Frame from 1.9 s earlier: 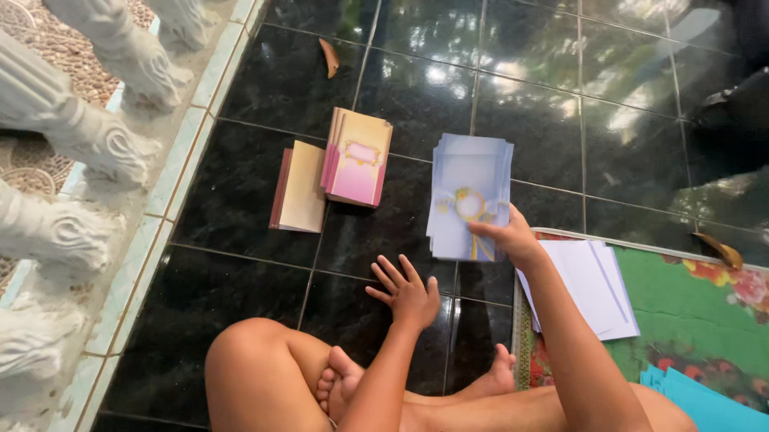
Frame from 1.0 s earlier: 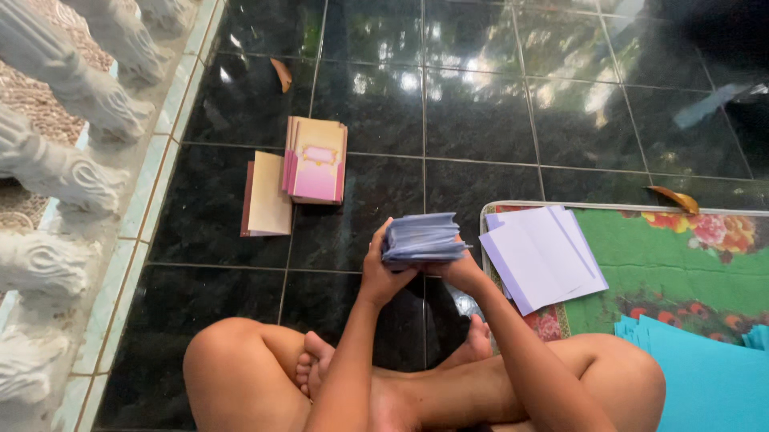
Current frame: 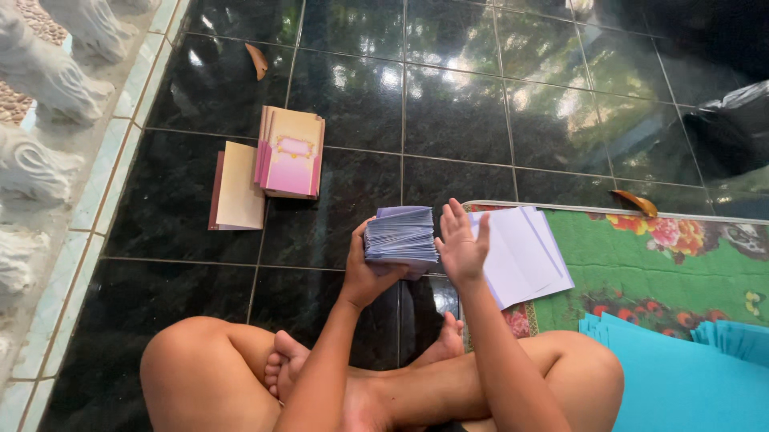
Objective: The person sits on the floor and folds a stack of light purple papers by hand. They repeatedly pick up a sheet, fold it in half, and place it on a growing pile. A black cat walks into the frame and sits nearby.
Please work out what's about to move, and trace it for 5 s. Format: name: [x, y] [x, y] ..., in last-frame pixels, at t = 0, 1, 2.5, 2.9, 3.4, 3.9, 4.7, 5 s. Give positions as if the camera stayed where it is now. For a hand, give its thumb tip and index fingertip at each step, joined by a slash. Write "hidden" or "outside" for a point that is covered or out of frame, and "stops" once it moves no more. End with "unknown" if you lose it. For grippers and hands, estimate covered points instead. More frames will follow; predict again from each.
stack of folded light purple cards: [400, 238] [400, 246] [405, 245] [405, 243] [405, 243] [406, 247] [408, 251] [409, 253]
left hand: [408, 269]/[373, 221] [411, 276]/[372, 227] [417, 267]/[386, 234] [417, 268]/[385, 233] [417, 266]/[384, 232] [413, 264]/[385, 244] [415, 271]/[386, 227] [420, 277]/[386, 229]
right hand: [491, 215]/[455, 197] [458, 217]/[409, 225] [462, 216]/[412, 204] [446, 215]/[420, 226] [437, 234]/[422, 230] [408, 274]/[412, 236] [413, 278]/[415, 235] [414, 277]/[417, 236]

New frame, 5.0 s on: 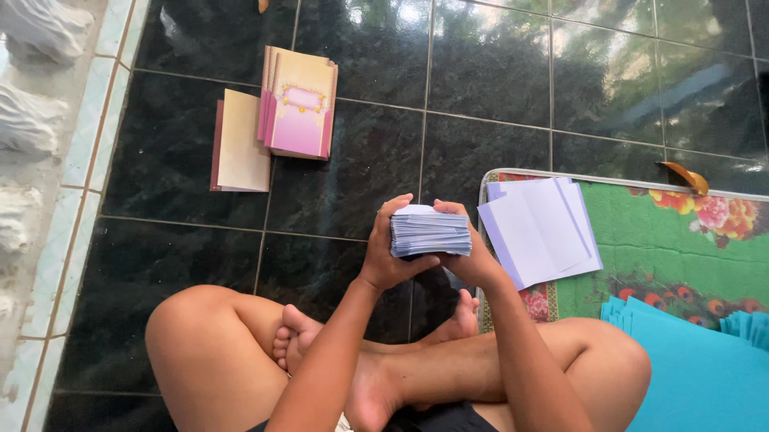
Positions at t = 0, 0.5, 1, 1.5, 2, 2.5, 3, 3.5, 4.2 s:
stack of folded light purple cards: [430, 233] [427, 227] [421, 204] [402, 218] [400, 171] [376, 119] [368, 117] stops
left hand: [441, 261]/[407, 205] [430, 248]/[400, 216] [428, 233]/[400, 206] [418, 213]/[397, 221] [366, 180]/[356, 185] [357, 188]/[342, 188] [368, 189]/[352, 189] [375, 192]/[363, 190] [409, 253]/[403, 241]
right hand: [433, 255]/[439, 211] [425, 255]/[433, 218] [426, 253]/[431, 223] [409, 247]/[416, 222] [398, 185]/[409, 176] [370, 134]/[391, 128] [369, 136]/[397, 139] [418, 127]/[429, 140] [474, 249]/[513, 226]

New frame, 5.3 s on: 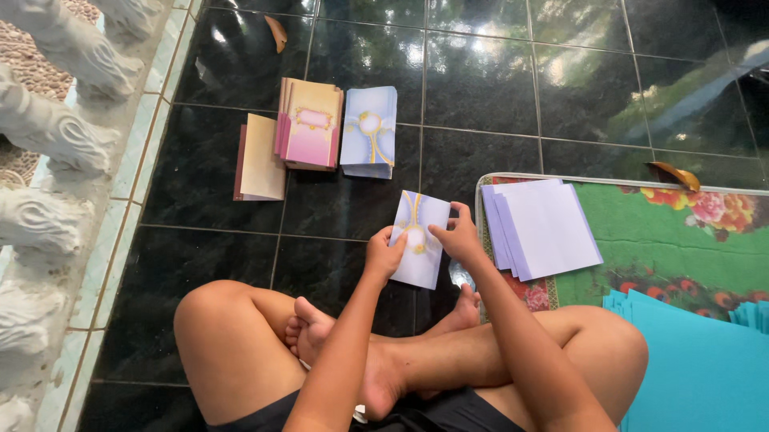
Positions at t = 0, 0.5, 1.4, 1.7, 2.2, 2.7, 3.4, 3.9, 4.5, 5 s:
left hand: [407, 234]/[404, 228] [400, 233]/[404, 218] [403, 233]/[406, 225] [399, 239]/[401, 231] [414, 255]/[391, 221] [418, 258]/[391, 222] [417, 255]/[391, 218] [416, 256]/[392, 220] [412, 251]/[391, 216] [401, 229]/[379, 197]
right hand: [430, 228]/[452, 206] [435, 227]/[417, 207] [420, 244]/[413, 217] [410, 253]/[405, 224] [419, 243]/[454, 220] [421, 241]/[455, 213] [415, 237]/[448, 208] [423, 251]/[439, 208] [432, 260]/[457, 227] [454, 227]/[455, 215]

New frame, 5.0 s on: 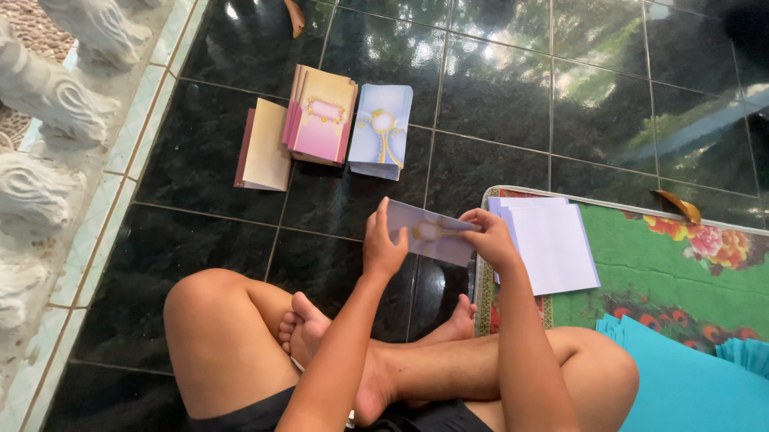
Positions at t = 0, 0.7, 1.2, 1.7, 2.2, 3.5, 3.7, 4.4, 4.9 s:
light purple card sheet: [430, 234] [416, 170] [394, 129] [369, 117] stops
light purple card sheet: [552, 246] [552, 246] [552, 246] [552, 246] [552, 246] [413, 263] [399, 250] [393, 249] [405, 251]
left hand: [404, 231]/[385, 197] [397, 212]/[389, 206] [379, 201]/[380, 205] [385, 201]/[385, 204] [400, 212]/[398, 214] [400, 259]/[400, 244] [383, 250]/[382, 236] [401, 259]/[408, 232] [387, 256]/[375, 227]
right hand: [458, 235]/[459, 223] [427, 218]/[436, 207] [411, 164]/[419, 156] [394, 143]/[399, 142] [460, 210]/[488, 188] [447, 242]/[447, 214] [430, 248]/[430, 218] [405, 255]/[428, 225] [378, 256]/[383, 228]

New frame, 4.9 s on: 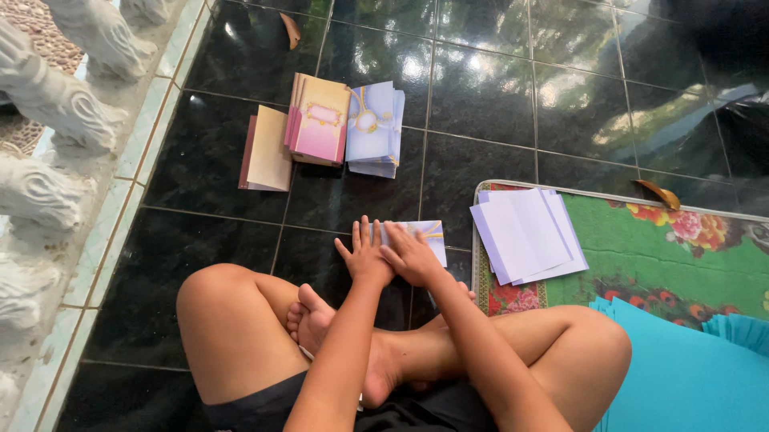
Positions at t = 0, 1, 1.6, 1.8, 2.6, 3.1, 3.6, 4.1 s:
light purple card sheet: [405, 245] [403, 242] [400, 244] [401, 243] [406, 246] [397, 247] [384, 240] [400, 248]
left hand: [389, 249]/[376, 223] [392, 253]/[371, 226] [415, 266]/[412, 235] [404, 252]/[382, 226] [389, 256]/[374, 227] [404, 267]/[408, 225] [400, 252]/[372, 219] [397, 235]/[387, 233]
right hand: [380, 250]/[383, 224] [389, 250]/[398, 216] [415, 242]/[436, 219] [414, 243]/[437, 219] [386, 250]/[387, 223] [408, 246]/[419, 219] [411, 249]/[434, 217] [420, 232]/[443, 222]

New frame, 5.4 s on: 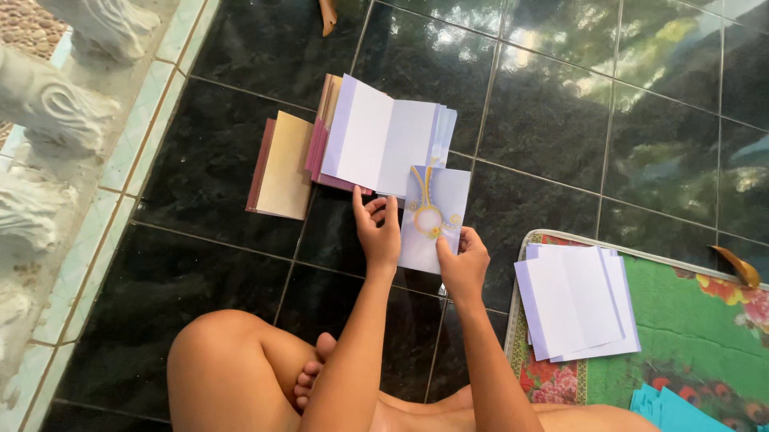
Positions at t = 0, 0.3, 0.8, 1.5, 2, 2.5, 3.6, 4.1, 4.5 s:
light purple card sheet: [384, 142] [397, 131] [419, 129] [399, 140] hidden hidden hidden hidden hidden
light purple card sheet: [434, 220] [432, 221] [433, 226] [437, 178] [409, 150] [412, 148] [414, 159] stops
light purple card sheet: [570, 301] [570, 301] [570, 301] [570, 301] [570, 301] [570, 301] [474, 275] [480, 314] [556, 347]
left hand: [392, 199]/[357, 189] [406, 206]/[386, 183] [434, 215]/[410, 187] [396, 222]/[393, 194] [390, 202]/[372, 197] [401, 205]/[374, 196] [466, 298]/[445, 279] [469, 322]/[460, 300] [592, 409]/[531, 311]
right hand: [440, 239]/[446, 232] [439, 241]/[443, 234] [438, 245]/[441, 236] [446, 196]/[451, 193] [417, 171]/[437, 161] [419, 170]/[428, 158] [499, 270]/[492, 262] [567, 317]/[534, 281] [611, 353]/[590, 319]

